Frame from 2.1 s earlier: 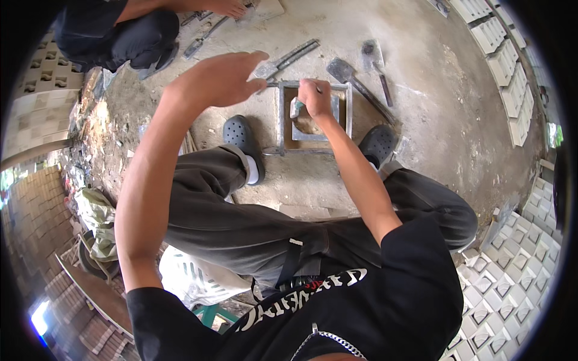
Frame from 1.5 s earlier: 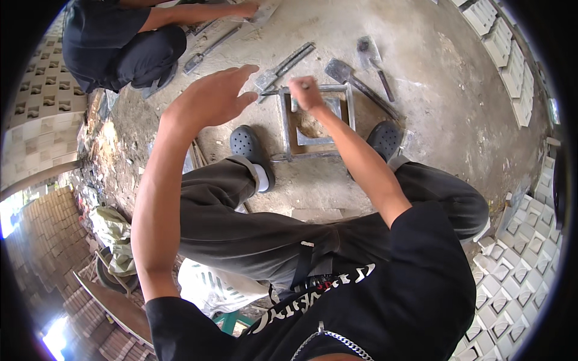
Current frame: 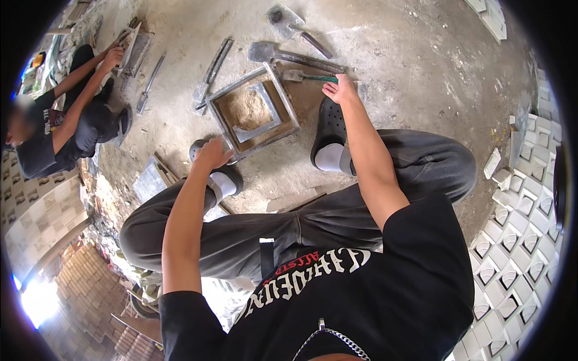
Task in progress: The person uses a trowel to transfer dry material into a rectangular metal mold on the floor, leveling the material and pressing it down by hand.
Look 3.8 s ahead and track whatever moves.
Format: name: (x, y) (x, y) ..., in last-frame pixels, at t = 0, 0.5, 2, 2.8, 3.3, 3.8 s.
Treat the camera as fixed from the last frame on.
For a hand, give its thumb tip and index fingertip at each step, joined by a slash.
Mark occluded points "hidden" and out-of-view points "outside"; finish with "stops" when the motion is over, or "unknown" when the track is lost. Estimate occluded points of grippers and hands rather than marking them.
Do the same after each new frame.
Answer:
left hand: (232, 152)/(220, 138) (235, 149)/(230, 145) (230, 144)/(220, 141) (238, 152)/(234, 146) (244, 143)/(238, 141) (251, 145)/(240, 134)
right hand: (337, 75)/(334, 78) (289, 110)/(286, 112) (284, 114)/(285, 117) (358, 112)/(363, 114) (361, 122)/(364, 122) (375, 93)/(375, 85)

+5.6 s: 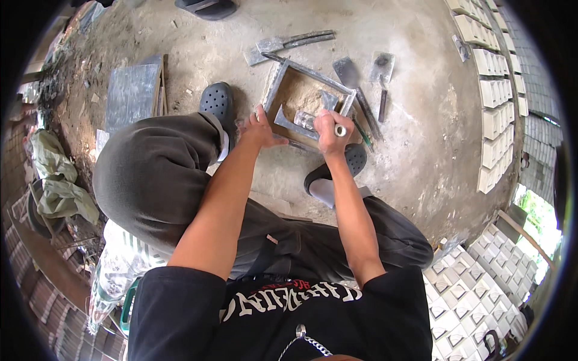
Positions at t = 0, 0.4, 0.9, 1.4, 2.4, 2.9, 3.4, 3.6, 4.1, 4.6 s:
tamper with white block head: (309, 122) (308, 124) (311, 121) (300, 117) (292, 112) (292, 110) (289, 109) (287, 109) (288, 104) (282, 97)
right hand: (323, 114)/(322, 127) (322, 112)/(320, 124) (328, 109)/(324, 122) (314, 103)/(313, 116) (311, 95)/(307, 108) (313, 91)/(308, 104) (316, 90)/(308, 102) (300, 91)/(298, 102) (307, 92)/(304, 103) (289, 85)/(293, 94)

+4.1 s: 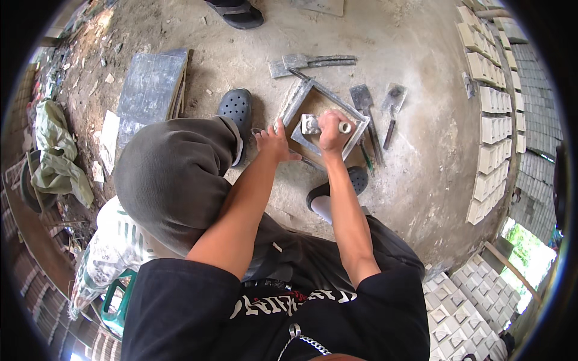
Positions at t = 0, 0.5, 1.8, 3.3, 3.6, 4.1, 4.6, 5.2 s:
tamper with white block head: (312, 125) (309, 118) (318, 101) (338, 129) (339, 129) (329, 142) (331, 138) (335, 134)
right hand: (330, 116)/(325, 125) (316, 107)/(318, 115) (330, 85)/(328, 97) (356, 122)/(353, 134) (359, 124)/(358, 139) (349, 142)/(346, 153) (356, 127)/(350, 138) (352, 123)/(348, 136)

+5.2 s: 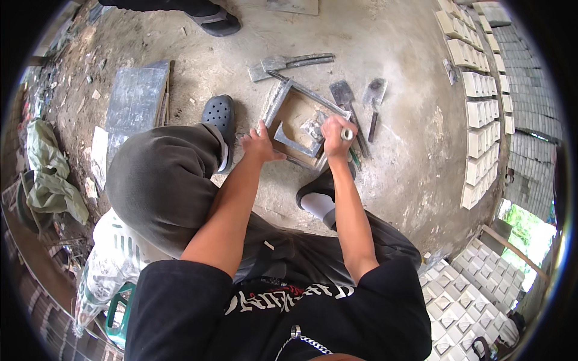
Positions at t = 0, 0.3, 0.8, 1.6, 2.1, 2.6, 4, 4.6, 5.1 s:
tamper with white block head: (315, 130) (308, 142) (302, 140) (306, 138) (307, 122) (300, 118) (312, 135) (306, 140) (304, 141)
right hand: (331, 118)/(328, 131) (327, 139)/(325, 148) (315, 140)/(315, 147) (325, 133)/(324, 142) (325, 107)/(323, 118) (318, 99)/(314, 111) (330, 130)/(328, 139) (319, 141)/(321, 149) (319, 142)/(319, 149)

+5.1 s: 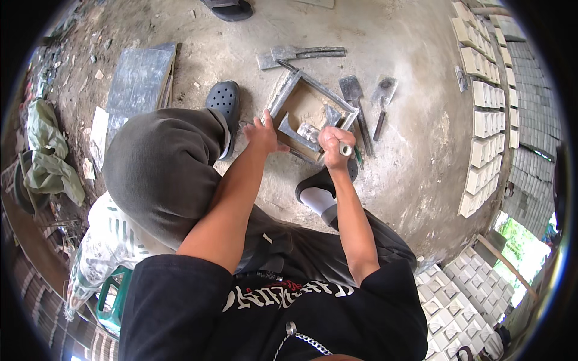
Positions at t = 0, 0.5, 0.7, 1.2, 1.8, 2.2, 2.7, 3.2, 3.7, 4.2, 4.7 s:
tamper with white block head: (310, 134) (304, 131) (300, 124) (310, 120) (328, 113) (331, 117) (325, 123) (316, 130) (317, 120) (328, 111) (328, 106)
right hand: (325, 136)/(324, 142) (319, 129)/(317, 136) (316, 123)/(315, 132) (336, 110)/(334, 125) (339, 96)/(335, 107) (349, 101)/(342, 112) (341, 104)/(335, 115) (319, 129)/(315, 134) (329, 112)/(322, 118) (344, 95)/(338, 107) (346, 89)/(341, 102)

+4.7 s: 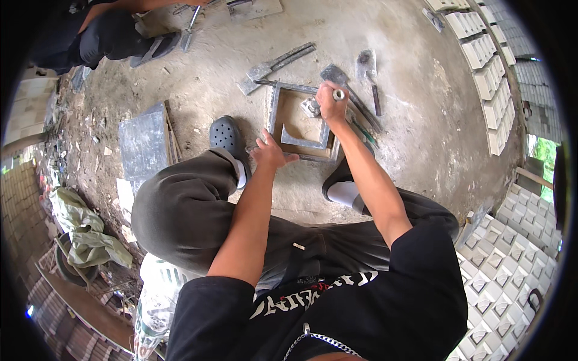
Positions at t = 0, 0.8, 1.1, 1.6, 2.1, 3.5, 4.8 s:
tamper with white block head: (312, 106) (288, 100) (282, 105) (279, 115) (364, 125) (383, 162) hidden
square-bladed trowel: (368, 71) (368, 71) (368, 71) (368, 71) (368, 71) (368, 71) (322, 16)
right hand: (322, 84)/(323, 97) (296, 78)/(297, 90) (294, 80)/(290, 93) (291, 95)/(294, 109) (406, 108)/(402, 119) (408, 135)/(411, 134) (333, 36)/(332, 33)

